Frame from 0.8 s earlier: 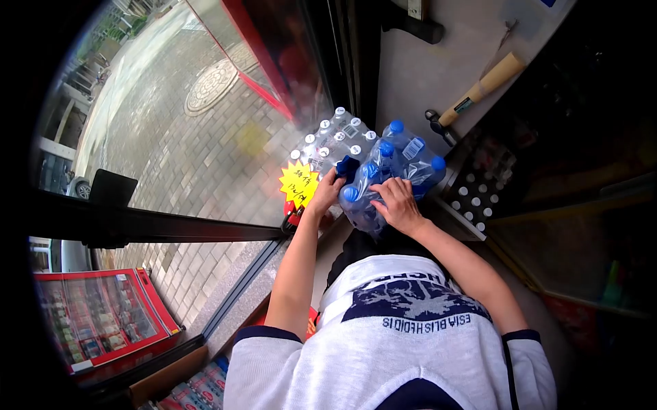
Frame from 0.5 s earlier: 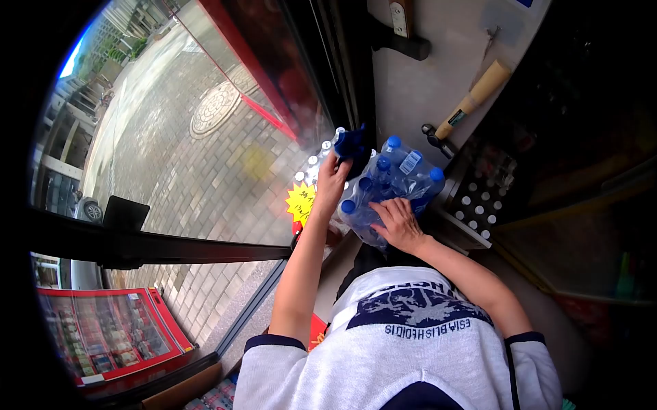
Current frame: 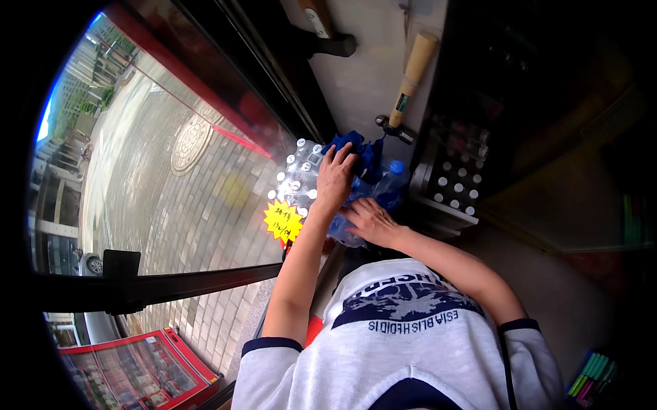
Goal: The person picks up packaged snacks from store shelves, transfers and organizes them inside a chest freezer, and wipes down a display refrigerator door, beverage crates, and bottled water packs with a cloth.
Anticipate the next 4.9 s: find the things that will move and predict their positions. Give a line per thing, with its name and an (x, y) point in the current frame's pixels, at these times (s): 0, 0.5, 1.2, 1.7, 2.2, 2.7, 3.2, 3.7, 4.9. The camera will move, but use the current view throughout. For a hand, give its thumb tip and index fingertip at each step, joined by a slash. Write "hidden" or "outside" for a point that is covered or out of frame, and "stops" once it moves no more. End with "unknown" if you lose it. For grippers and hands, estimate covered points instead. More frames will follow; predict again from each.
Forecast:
blue cloth: (358, 154) (359, 161) (308, 267) (264, 372) (245, 408) (195, 395) (190, 371) (152, 373) (102, 292)
left hand: (349, 172)/(357, 156) (325, 171)/(347, 159) (276, 340)/(279, 331) (279, 365)/(251, 358) outside/(231, 407) outside (193, 384)/(193, 380) (165, 390)/(168, 387) (105, 313)/(102, 310)
right hand: (352, 229)/(342, 209) (394, 196)/(393, 186) (305, 207)/(291, 206) (249, 388)/(247, 385) (228, 394)/(239, 401) (172, 358)/(179, 360) (171, 349)/(176, 350) (135, 355)/(140, 355) (100, 268)/(100, 268)

